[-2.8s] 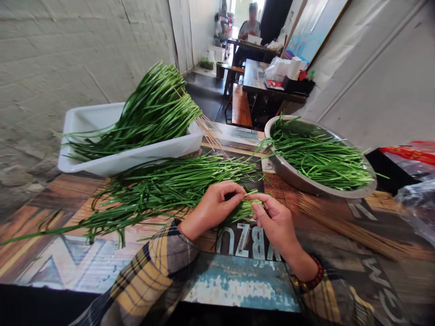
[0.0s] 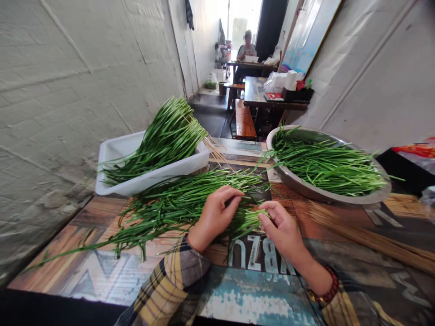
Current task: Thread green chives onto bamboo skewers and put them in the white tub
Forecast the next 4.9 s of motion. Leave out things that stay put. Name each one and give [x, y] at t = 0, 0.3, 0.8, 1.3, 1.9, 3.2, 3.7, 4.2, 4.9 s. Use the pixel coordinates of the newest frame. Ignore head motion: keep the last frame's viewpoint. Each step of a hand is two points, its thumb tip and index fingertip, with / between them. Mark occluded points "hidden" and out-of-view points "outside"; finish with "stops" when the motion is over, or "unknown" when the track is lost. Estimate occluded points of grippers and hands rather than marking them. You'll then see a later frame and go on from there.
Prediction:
single green chive stalk: hidden hidden hidden [248, 198] [251, 204] [252, 205] stops
left hand: [241, 198]/[246, 200] [224, 189]/[228, 188] [224, 190]/[227, 193] [239, 203]/[250, 196] [243, 203]/[253, 204] [252, 207]/[253, 212] stops

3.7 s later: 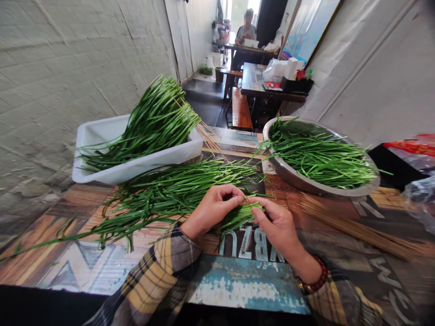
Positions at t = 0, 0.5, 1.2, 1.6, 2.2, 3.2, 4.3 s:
bamboo skewer with green chives: [242, 215] [241, 215] [242, 216] [241, 216] [247, 210] [242, 201] [245, 206]
left hand: [246, 199]/[244, 205] [246, 200]/[245, 206] [244, 201]/[244, 207] [243, 202]/[242, 209] [248, 205]/[251, 207] [248, 198]/[234, 212] [251, 222]/[251, 195]
right hand: [253, 209]/[246, 202] [253, 210]/[246, 202] [252, 211]/[250, 195] [252, 211]/[249, 198] [252, 207]/[249, 198] [250, 211]/[247, 221] [255, 197]/[253, 204]

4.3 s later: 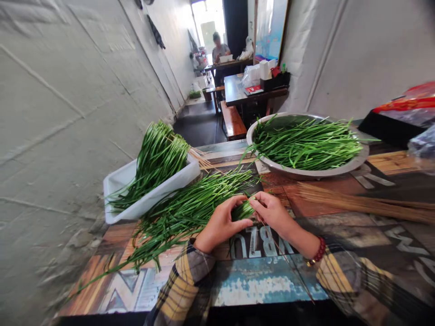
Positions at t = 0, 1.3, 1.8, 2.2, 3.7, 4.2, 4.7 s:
bamboo skewer with green chives: [243, 210] [256, 201] [240, 204] [231, 232] [237, 223] [234, 224] [233, 218]
left hand: [251, 223]/[247, 199] [205, 202]/[199, 183] [205, 222]/[214, 207] [198, 268]/[203, 226] [233, 241]/[230, 214] [221, 247]/[222, 216] [204, 192]/[205, 187]
right hand: [249, 199]/[250, 206] [274, 184]/[270, 187] [263, 195]/[260, 198] [247, 213]/[245, 216] [247, 210]/[244, 213] [244, 214]/[244, 215] [246, 205]/[245, 208]

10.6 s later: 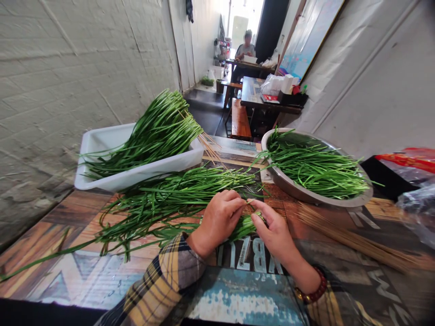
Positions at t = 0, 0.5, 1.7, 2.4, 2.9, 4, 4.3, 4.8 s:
left hand: [243, 207]/[247, 209] [240, 207]/[246, 208] [222, 191]/[228, 190] [236, 198]/[237, 203] [243, 203]/[245, 209] stops

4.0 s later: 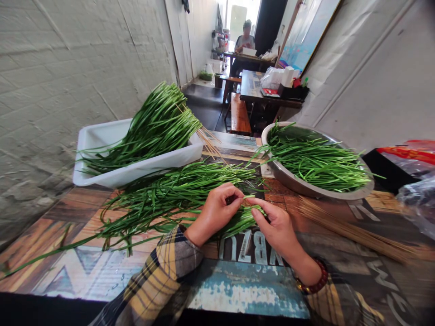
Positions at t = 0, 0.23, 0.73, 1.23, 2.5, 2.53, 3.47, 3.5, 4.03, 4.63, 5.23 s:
left hand: [243, 198]/[244, 204] [243, 199]/[244, 204] [243, 198]/[245, 201] [243, 199]/[246, 206] [226, 189]/[226, 194] [227, 189]/[227, 194] [241, 198]/[245, 202] stops
right hand: [253, 210]/[245, 201] [253, 209]/[245, 202] [254, 209]/[252, 190] [255, 210]/[251, 195] [252, 209]/[247, 202] stops

